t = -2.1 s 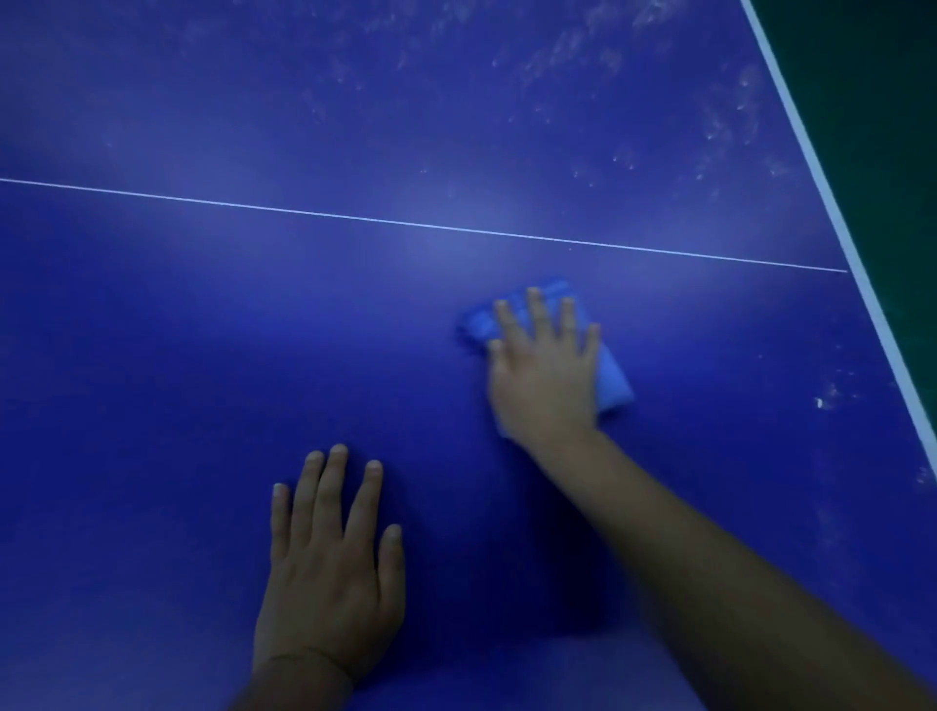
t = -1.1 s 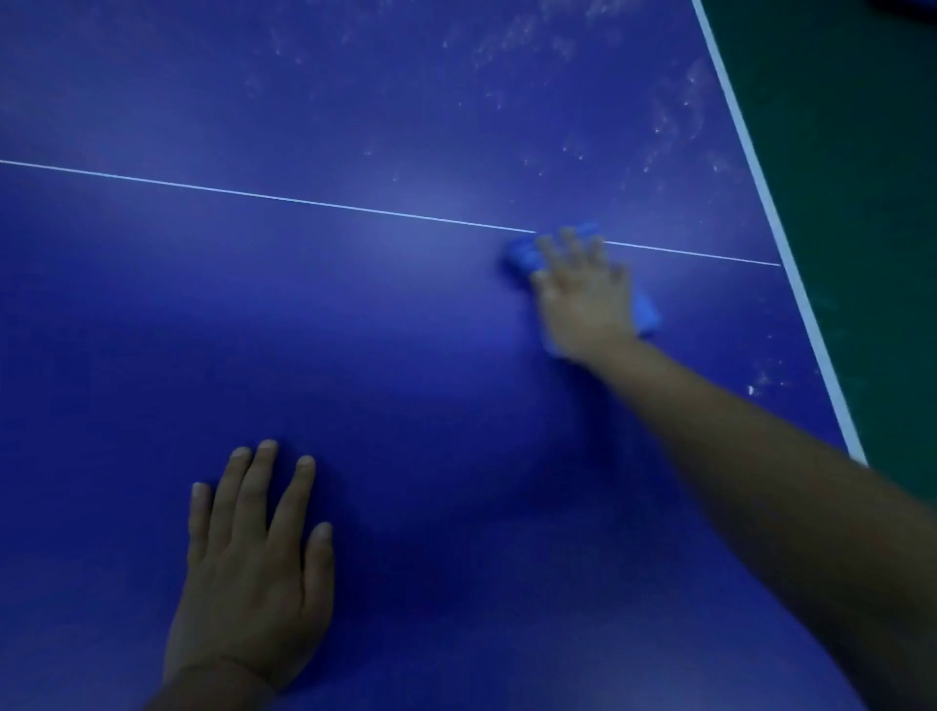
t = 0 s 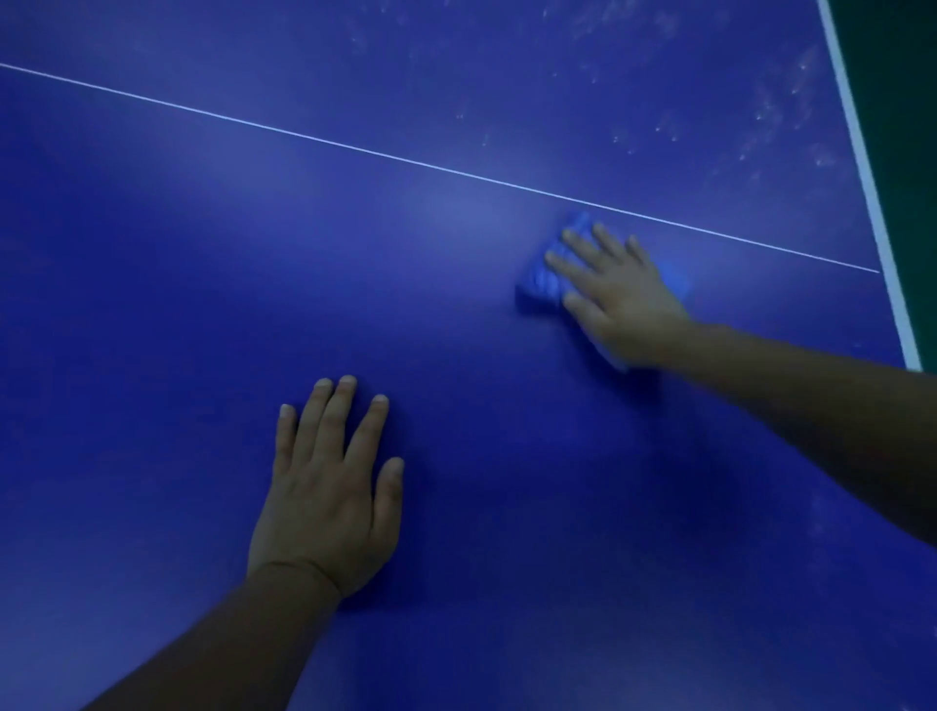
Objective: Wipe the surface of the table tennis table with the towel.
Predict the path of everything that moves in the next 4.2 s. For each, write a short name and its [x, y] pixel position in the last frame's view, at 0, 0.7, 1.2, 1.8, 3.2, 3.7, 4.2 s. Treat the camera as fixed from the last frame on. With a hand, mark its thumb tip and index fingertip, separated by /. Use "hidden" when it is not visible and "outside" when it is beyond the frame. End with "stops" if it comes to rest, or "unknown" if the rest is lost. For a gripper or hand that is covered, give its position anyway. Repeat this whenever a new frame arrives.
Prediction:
blue towel: [603, 287] [722, 387] [714, 531] [577, 661] [756, 591] outside outside
left hand: [392, 455]/[374, 401] [390, 476]/[361, 408] outside outside outside outside outside
right hand: [564, 290]/[546, 253] [675, 369]/[677, 326] [659, 514]/[659, 455] [527, 707]/[493, 635] [704, 579]/[694, 509] outside/[706, 710] outside

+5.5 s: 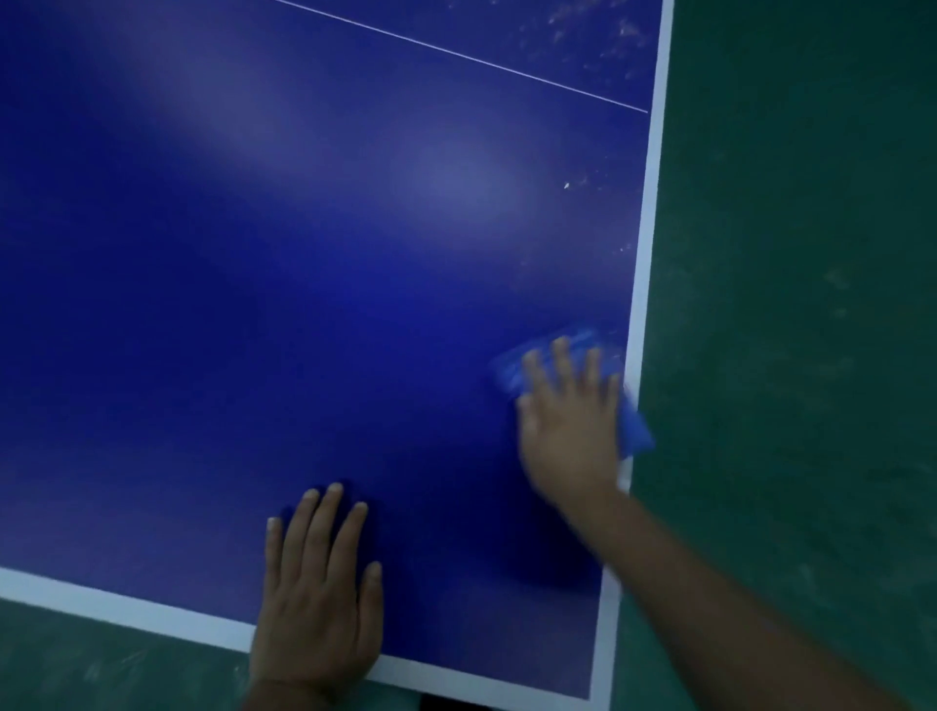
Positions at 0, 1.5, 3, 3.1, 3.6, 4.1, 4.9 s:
blue towel: [574, 403] [604, 380] [370, 354] [400, 312] [515, 328] [583, 237] [490, 234]
left hand: [375, 554]/[357, 506] [371, 558]/[357, 510] [389, 525]/[357, 496] [432, 481]/[395, 455] [478, 435]/[439, 418] [479, 433]/[438, 417] [467, 439]/[419, 428]
right hand: [533, 396]/[542, 355] [574, 377]/[581, 339] [337, 382]/[316, 345] [372, 336]/[351, 299] [496, 346]/[468, 312] [550, 239]/[539, 208] [465, 257]/[438, 228]

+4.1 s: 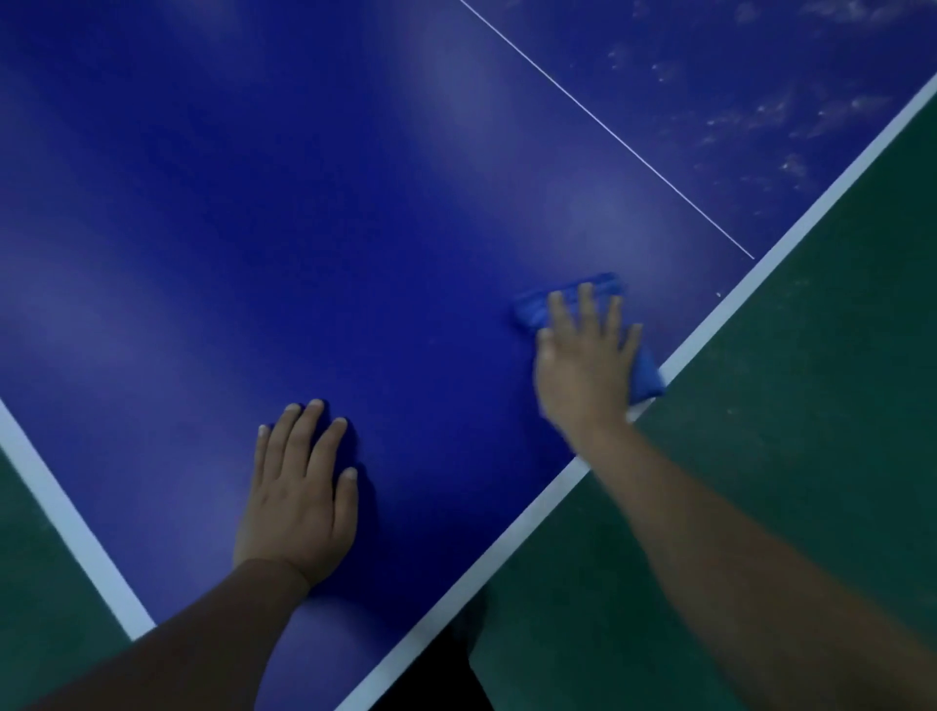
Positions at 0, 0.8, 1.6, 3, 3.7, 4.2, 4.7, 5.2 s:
blue towel: [589, 346] [502, 293] [686, 296] [752, 274] [856, 304] [674, 290] [637, 300] [540, 312]
left hand: [345, 466]/[334, 427] [328, 463]/[306, 425] [519, 384]/[489, 364] [528, 382]/[487, 360] [527, 382]/[488, 357] [526, 383]/[489, 358] [526, 384]/[494, 364] [520, 386]/[487, 367]
right hand: [551, 329]/[565, 294] [464, 300]/[458, 261] [652, 290]/[656, 259] [735, 270]/[732, 249] [861, 280]/[853, 282] [661, 290]/[638, 278] [619, 309]/[594, 293] [533, 336]/[496, 320]

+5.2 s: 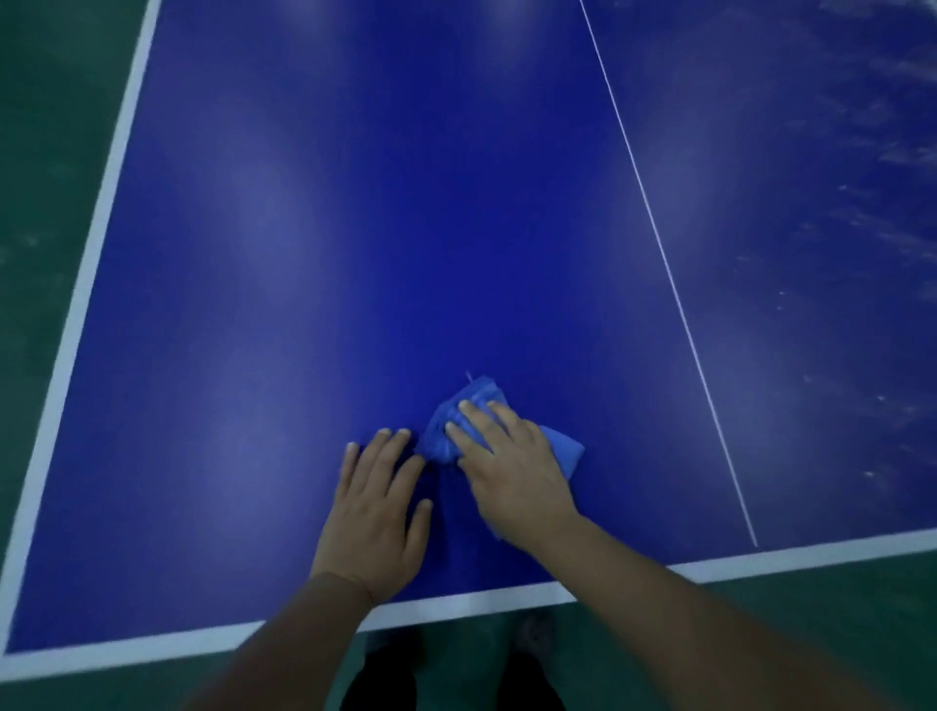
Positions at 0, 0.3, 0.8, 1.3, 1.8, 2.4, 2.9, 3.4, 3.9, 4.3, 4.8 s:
blue towel: [498, 447] [740, 473] [903, 472] [923, 471] outside [751, 375] [749, 457] [774, 467] [770, 419] [789, 261] [808, 294]
left hand: [421, 500]/[416, 461] [517, 557]/[503, 515] [601, 541]/[568, 496] [599, 544]/[563, 496] [658, 517]/[620, 471] [653, 505]/[616, 464] [652, 507]/[616, 466] [655, 507]/[616, 466] [654, 508]/[617, 469] [656, 467]/[615, 439] [655, 407]/[608, 387]
right hand: [474, 464]/[457, 427] [721, 462]/[726, 433] [879, 444]/[888, 416] [889, 447]/[909, 417] [913, 456]/[935, 427] [719, 371]/[719, 335] [714, 470]/[704, 425] [736, 468]/[739, 423] [731, 406]/[737, 369] [759, 256]/[764, 225] [776, 304]/[759, 273]

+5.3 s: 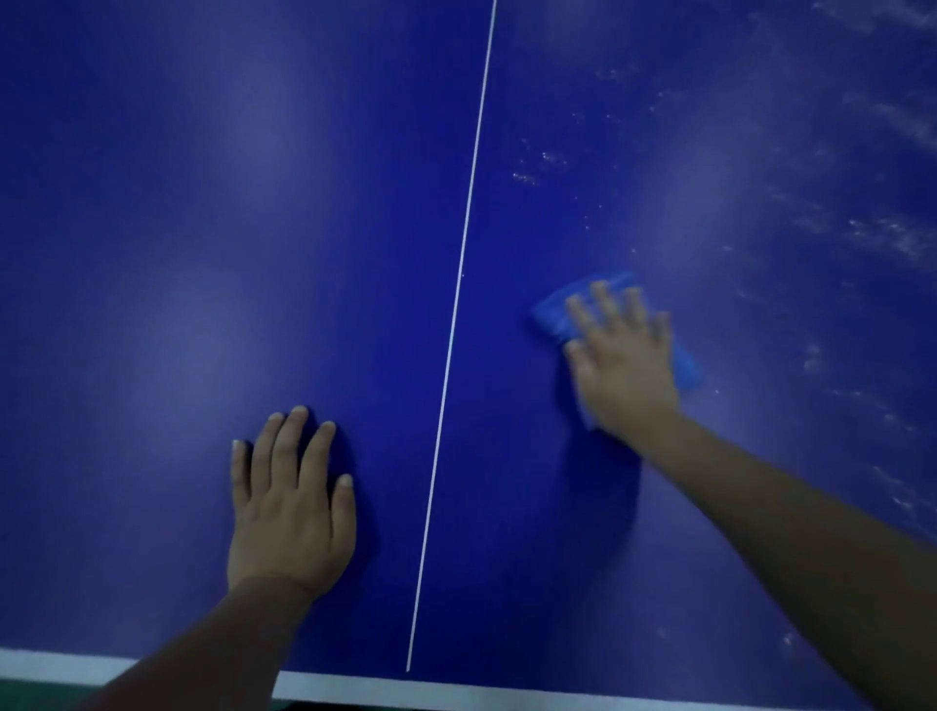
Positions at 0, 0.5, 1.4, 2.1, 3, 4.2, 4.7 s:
blue towel: [615, 347] [415, 288] [639, 251] [662, 222] [721, 252] [574, 557] [729, 618]
left hand: [338, 476]/[319, 433] [343, 481]/[321, 431] [344, 478]/[321, 432] [344, 472]/[319, 435] [343, 478]/[317, 433] [359, 629]/[345, 549] [363, 628]/[352, 561]
right hand: [574, 347]/[575, 302] [368, 297]/[366, 254] [604, 233]/[627, 199] [635, 198]/[662, 172] [684, 242]/[692, 210] [526, 548]/[539, 490] [706, 574]/[751, 548]

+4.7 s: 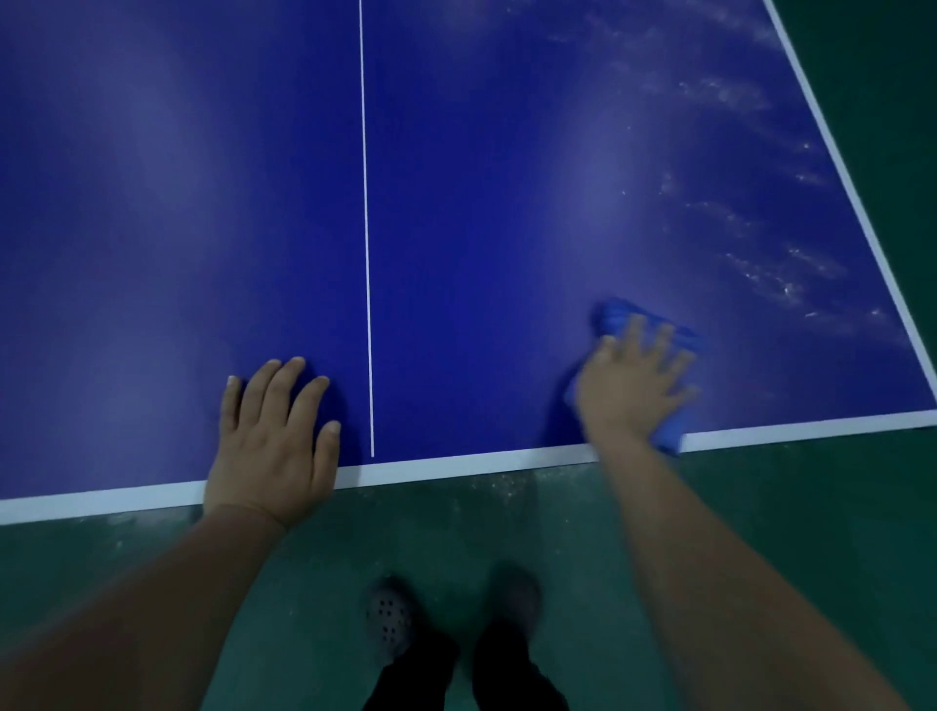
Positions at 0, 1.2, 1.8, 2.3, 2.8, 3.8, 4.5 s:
blue towel: [637, 375] [492, 367] [519, 382] [695, 369] [685, 336] [723, 187] [708, 170]
left hand: [327, 420]/[310, 387] [328, 420]/[311, 384] [333, 419]/[301, 384] [558, 404]/[528, 377] [556, 393]/[526, 368] [564, 382]/[521, 375] [567, 380]/[520, 377]
right hand: [611, 342]/[643, 319] [455, 366]/[463, 322] [483, 394]/[479, 350] [657, 358]/[668, 321] [651, 334]/[649, 301] [700, 173]/[711, 150] [690, 150]/[706, 133]

